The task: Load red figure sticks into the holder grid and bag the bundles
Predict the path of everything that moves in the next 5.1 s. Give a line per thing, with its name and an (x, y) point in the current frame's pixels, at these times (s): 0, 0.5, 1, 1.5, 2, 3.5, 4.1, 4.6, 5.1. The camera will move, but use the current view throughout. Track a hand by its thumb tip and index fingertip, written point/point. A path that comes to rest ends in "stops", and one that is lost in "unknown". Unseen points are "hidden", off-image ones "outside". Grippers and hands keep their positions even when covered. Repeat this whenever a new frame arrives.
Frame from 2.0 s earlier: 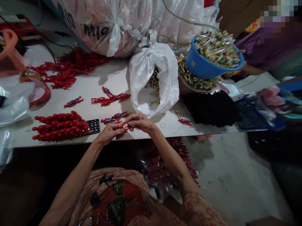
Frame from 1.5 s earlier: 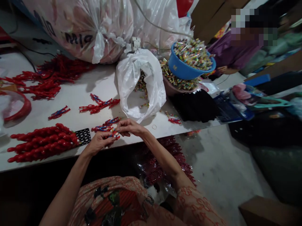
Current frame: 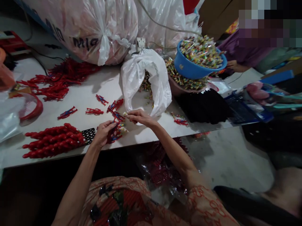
red figure stick: (112, 126) (118, 134) hidden hidden hidden hidden hidden hidden hidden
red figure stick: (94, 111) (94, 111) (94, 111) (99, 113) (108, 118) hidden hidden hidden hidden
red figure stick: (112, 106) (112, 106) (112, 106) (112, 106) (112, 106) (113, 107) (114, 126) (116, 139) (112, 145)
left hand: (117, 122)/(116, 124) (124, 133)/(122, 135) (108, 118)/(109, 115) (102, 113)/(102, 109) (108, 117)/(105, 116) (112, 109)/(112, 108) (120, 126)/(119, 127) (122, 137)/(121, 139) (109, 146)/(112, 143)
right hand: (125, 115)/(126, 117) (125, 127)/(124, 129) (133, 105)/(132, 106) (138, 104)/(137, 102) (120, 117)/(121, 115) (138, 98)/(138, 96) (121, 120)/(122, 117) (119, 129)/(122, 130) (119, 145)/(115, 144)

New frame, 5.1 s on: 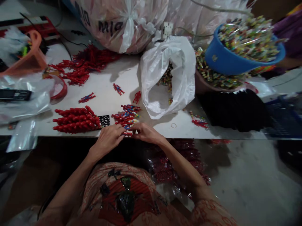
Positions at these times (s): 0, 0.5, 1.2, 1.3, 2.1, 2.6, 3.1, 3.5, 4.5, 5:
red figure stick: (126, 133) (109, 117) hidden hidden hidden hidden hidden hidden hidden hidden
red figure stick: hidden hidden hidden hidden (131, 106) (131, 106) (114, 100) (108, 117) hidden hidden
left hand: (122, 134)/(125, 132) (96, 118)/(99, 114) (95, 120)/(100, 107) (95, 119)/(101, 107) (94, 121)/(99, 112) (95, 118)/(99, 106) (97, 116)/(99, 105) (97, 116)/(100, 103) (99, 116)/(100, 104) (98, 116)/(103, 106)
right hand: (132, 134)/(127, 133) (111, 129)/(113, 128) (100, 122)/(99, 120) (101, 122)/(99, 120) (101, 116)/(104, 115) (115, 111)/(112, 111) (121, 111)/(121, 109) (105, 125)/(104, 124) (103, 119)/(103, 119) (130, 118)/(131, 119)

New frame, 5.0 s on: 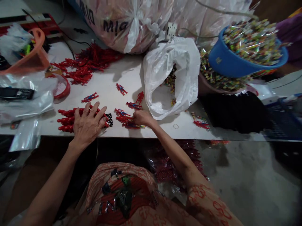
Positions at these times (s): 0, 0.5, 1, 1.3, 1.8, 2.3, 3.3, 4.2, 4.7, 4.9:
red figure stick: hidden (117, 101) (111, 102) (114, 103) (110, 105) hidden hidden hidden hidden hidden
red figure stick: hidden hidden (124, 106) (124, 106) (124, 106) (123, 106) (110, 119) hidden hidden hidden
red figure stick: hidden hidden hidden hidden (130, 123) (130, 123) (130, 123) (113, 112) (124, 105) (119, 108)
right hand: (133, 119)/(134, 119) (112, 115)/(114, 113) (106, 114)/(109, 114) (110, 113)/(110, 110) (107, 114)/(107, 114) (125, 111)/(127, 110) (116, 123)/(112, 121) (111, 120)/(110, 119) (114, 115)/(117, 113) (111, 118)/(113, 117)

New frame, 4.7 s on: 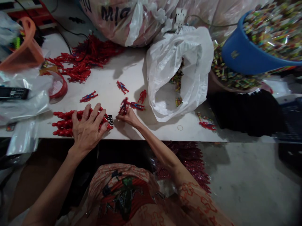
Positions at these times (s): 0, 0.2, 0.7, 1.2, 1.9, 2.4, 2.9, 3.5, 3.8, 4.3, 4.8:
black holder grid with red figures: (82, 123) (82, 123) (82, 123) (82, 123) (84, 121) (96, 119) (104, 122) stops
clear plastic bag: hidden hidden hidden hidden hidden hidden hidden (49, 101) (93, 92) (90, 93) (100, 94)
red figure stick: (124, 107) (119, 110) hidden hidden hidden hidden hidden hidden hidden hidden hidden
red figure stick: (137, 106) (137, 106) (136, 105) (122, 100) hidden hidden hidden hidden hidden hidden hidden
left hand: (106, 121)/(107, 109) (106, 121)/(108, 108) (106, 121)/(109, 112) (105, 124)/(111, 112) (108, 123)/(110, 110) (65, 117)/(78, 115) unknown
right hand: (114, 116)/(118, 114) (111, 120)/(113, 118) (127, 115)/(124, 111) (123, 113)/(124, 110) (113, 117)/(110, 115) (115, 119)/(117, 107) (132, 113)/(133, 107) (86, 102)/(78, 91) (121, 73)/(129, 83) (148, 59)/(159, 72) (153, 71)/(159, 73)

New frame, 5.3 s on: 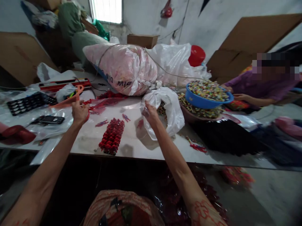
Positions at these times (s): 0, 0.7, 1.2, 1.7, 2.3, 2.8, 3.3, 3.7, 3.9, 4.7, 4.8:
black holder grid with red figures: (112, 136) (112, 136) (112, 136) (112, 136) (112, 136) (112, 136) (117, 137) (122, 159) (121, 159) (116, 180) (113, 179)
clear plastic bag: (113, 108) (116, 119) (110, 107) (122, 102) (121, 111) (128, 122) (121, 119) (121, 133) (120, 134) (120, 147) (118, 144)
left hand: (91, 106)/(90, 106) (125, 115)/(121, 118) (118, 114)/(113, 117) (106, 103)/(103, 106) (113, 116)/(110, 121) (114, 126)/(116, 127) (114, 133)/(114, 132) (116, 146)/(115, 147) (116, 146)/(117, 145) (107, 172)/(110, 163) (105, 168)/(107, 161)
right hand: (141, 98)/(146, 106) (119, 105)/(126, 113) (127, 112)/(128, 113) (127, 104)/(130, 112) (127, 122)/(125, 122) (130, 140)/(128, 138) (125, 132)/(126, 132) (126, 144)/(126, 144) (126, 144)/(126, 145) (124, 171)/(125, 169) (125, 168)/(127, 165)

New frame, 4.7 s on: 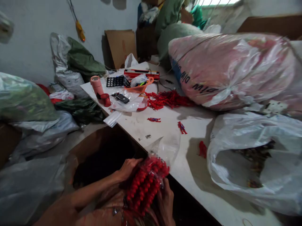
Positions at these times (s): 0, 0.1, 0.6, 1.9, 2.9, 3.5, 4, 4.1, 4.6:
black holder grid with red figures: (147, 184) (146, 181) (145, 181) (147, 185) (175, 146) (181, 139) (183, 138) stops
clear plastic bag: (161, 155) (162, 151) (158, 151) (155, 158) (176, 137) (181, 132) (182, 133) (181, 131) (183, 130)
left hand: (140, 166)/(145, 161) (141, 162)/(144, 158) (135, 168)/(141, 168) (136, 178)/(138, 180) (168, 142)/(172, 135) (181, 146)/(187, 134) (178, 134)/(183, 126) (172, 129)/(177, 125) (171, 131)/(172, 131)
right hand: (156, 181)/(156, 179) (159, 179)/(160, 177) (158, 187)/(154, 182) (152, 196)/(151, 200) (185, 142)/(182, 142) (194, 144)/(190, 145) (194, 147)/(198, 145) (185, 145)/(196, 140) (172, 139)/(179, 128)

